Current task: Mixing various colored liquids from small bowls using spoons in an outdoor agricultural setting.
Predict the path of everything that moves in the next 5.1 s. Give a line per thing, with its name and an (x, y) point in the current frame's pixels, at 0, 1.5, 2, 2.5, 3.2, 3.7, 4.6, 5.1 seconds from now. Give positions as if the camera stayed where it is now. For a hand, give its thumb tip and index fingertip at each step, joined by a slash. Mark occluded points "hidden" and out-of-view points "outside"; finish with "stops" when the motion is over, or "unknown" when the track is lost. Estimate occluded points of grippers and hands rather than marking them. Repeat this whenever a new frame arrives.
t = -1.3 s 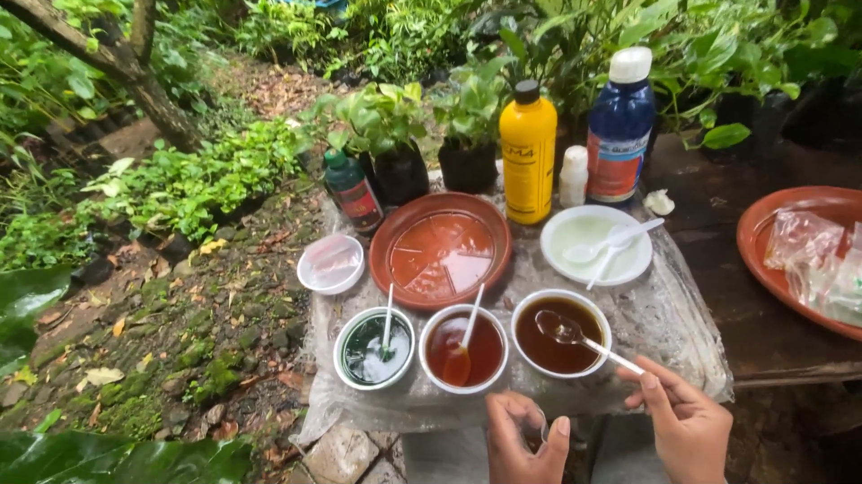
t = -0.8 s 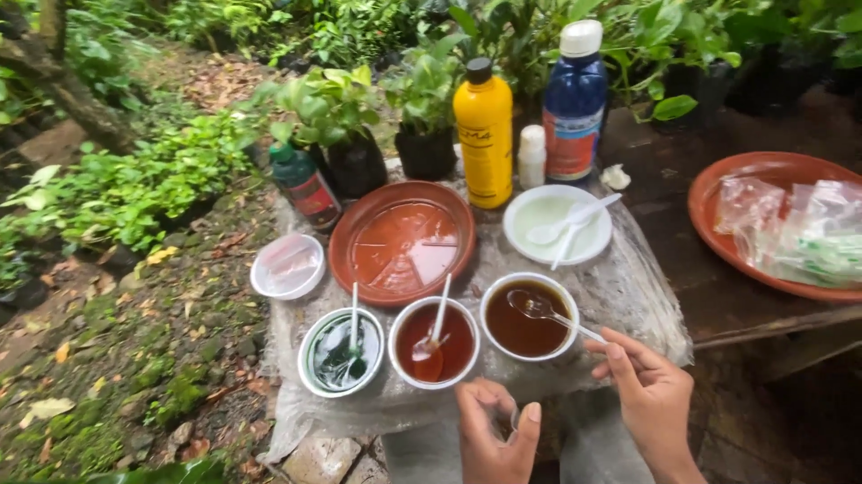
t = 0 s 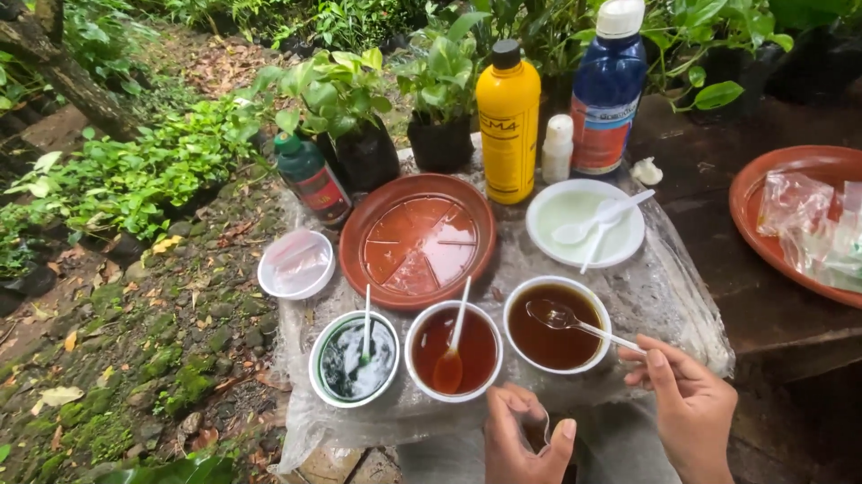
clear plastic spoon: (585, 327) (586, 312) (583, 312) (582, 311) (581, 312) (598, 331) (628, 439) (627, 420)
small clear plastic pouch: (536, 432) (532, 417) (529, 413) (528, 411) (531, 409) (533, 404) (559, 412) (559, 415)
left hand: (567, 422)/(524, 417) (569, 419)/(523, 402) (569, 414)/(516, 398) (573, 411)/(515, 401) (578, 408)/(518, 398) (576, 411)/(523, 393) (605, 406)/(540, 401) (595, 409)/(539, 406)
right hand: (653, 352)/(639, 338) (655, 323)/(641, 315) (653, 320)/(636, 314) (649, 322)/(636, 314) (655, 320)/(640, 314) (683, 343)/(664, 335) (708, 418)/(747, 425) (607, 451)/(623, 443)

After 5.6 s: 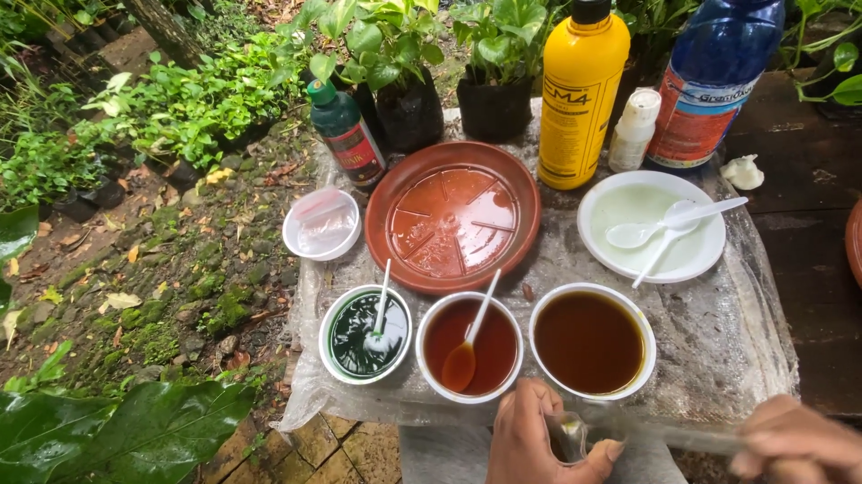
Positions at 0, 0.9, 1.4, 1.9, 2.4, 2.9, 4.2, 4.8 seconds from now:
clear plastic spoon: (653, 432) (627, 342) (628, 343) (641, 350) (649, 417) (643, 424) (639, 335) (622, 327)
left hand: (614, 449)/(548, 423) (609, 439)/(542, 415) stops
right hand: (773, 465)/(749, 433) (707, 356)/(695, 351) (711, 355)/(697, 349) (744, 368)/(728, 356) (781, 434)/(758, 413) (766, 442)/(731, 422) (725, 356)/(712, 351) (696, 352)/(690, 346)

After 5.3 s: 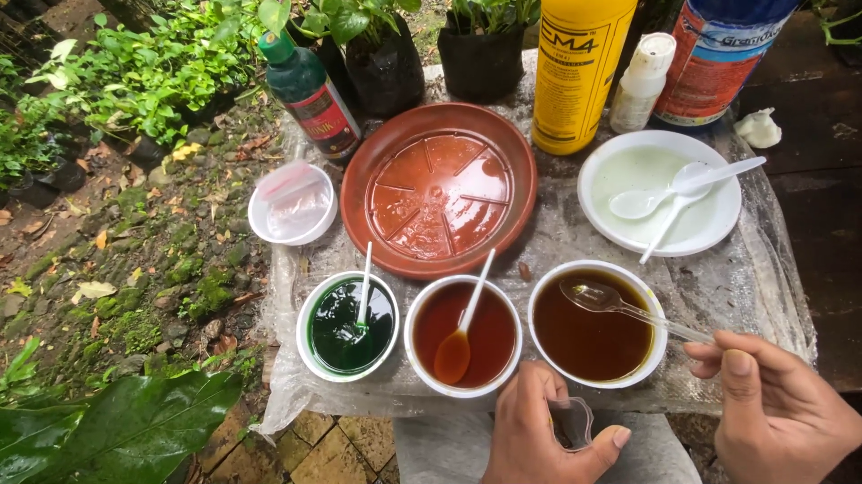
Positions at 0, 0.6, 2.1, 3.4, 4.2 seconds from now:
clear plastic spoon: (638, 313) (633, 310) (634, 313) (767, 242) (750, 205)
right hand: (727, 339)/(719, 332) (717, 333)/(709, 328) (725, 344)/(717, 338) outside/(856, 245) (848, 144)/(821, 161)

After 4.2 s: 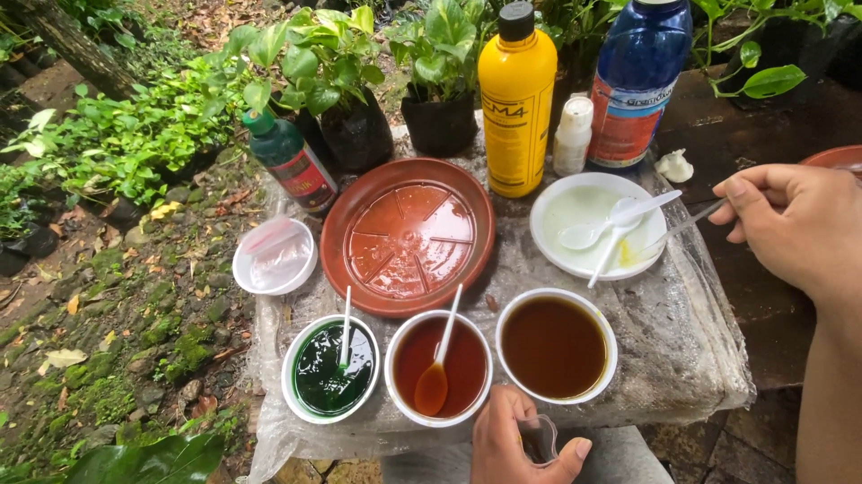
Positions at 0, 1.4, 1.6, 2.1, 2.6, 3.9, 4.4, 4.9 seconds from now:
clear plastic spoon: (673, 230) (607, 331) (606, 336) (601, 338) (609, 334) hidden (633, 338) (614, 330)
small clear plastic pouch: (537, 440) (540, 438) (542, 439) (541, 433) (540, 437) hidden hidden (556, 428)
left hand: (584, 440)/(520, 427) (590, 438)/(525, 428) (587, 435)/(524, 427) (570, 423)/(524, 430) (585, 440)/(524, 429) unknown
right hand: (735, 178)/(720, 192) (674, 341)/(661, 332) (673, 337)/(660, 330) (677, 339)/(662, 335) (684, 342)/(669, 336) unknown

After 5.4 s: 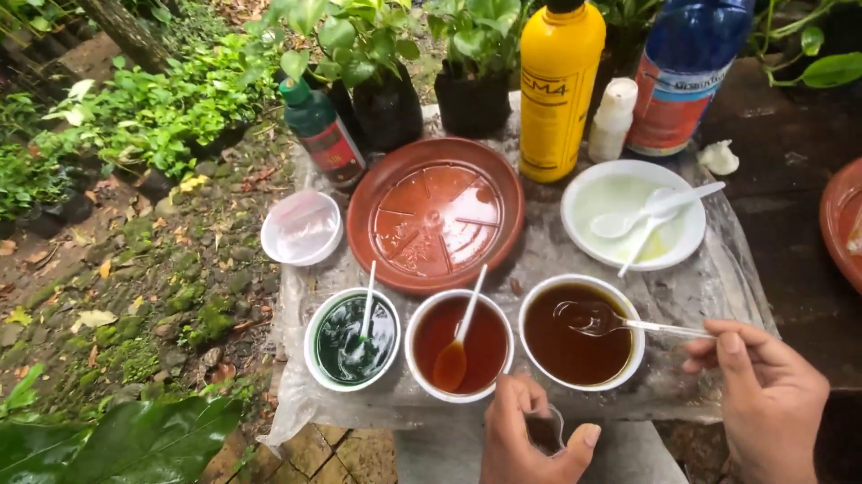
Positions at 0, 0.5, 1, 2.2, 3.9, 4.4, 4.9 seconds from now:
clear plastic spoon: (636, 324) (651, 334) (667, 354) (614, 460) hidden hidden (626, 335)
small clear plastic pouch: (544, 430) (560, 428) (568, 428) (583, 440) hidden hidden hidden
left hand: (591, 431)/(528, 420) (611, 426)/(544, 418) (621, 427)/(549, 417) (634, 446)/(566, 429) unknown
right hand: (723, 333)/(708, 326) (751, 337)/(734, 332) (792, 360)/(763, 347) outside/(620, 474) unknown

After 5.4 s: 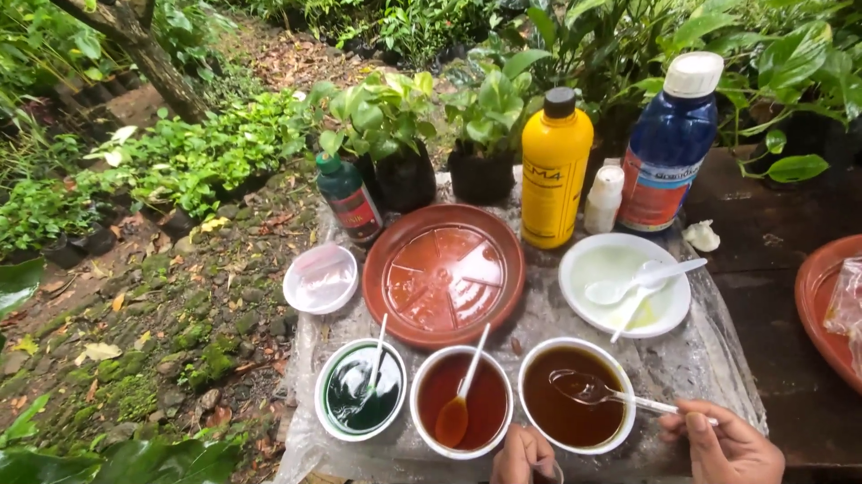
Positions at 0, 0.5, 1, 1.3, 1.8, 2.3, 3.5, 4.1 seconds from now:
clear plastic spoon: (626, 398) (628, 401) (631, 427) (621, 472) outside (595, 480) (631, 392) (639, 423)
left hand: (532, 451)/(527, 475) outside/(530, 469) outside/(530, 464) outside/(529, 462) outside/(540, 465) outside/(539, 468) outside/(536, 470) outside/(536, 468)
right hand: (691, 407)/(683, 399) (701, 418)/(690, 404) (715, 442)/(703, 428) outside/(701, 469) outside (624, 483)/outside (690, 399)/(678, 398) (733, 442)/(716, 434)

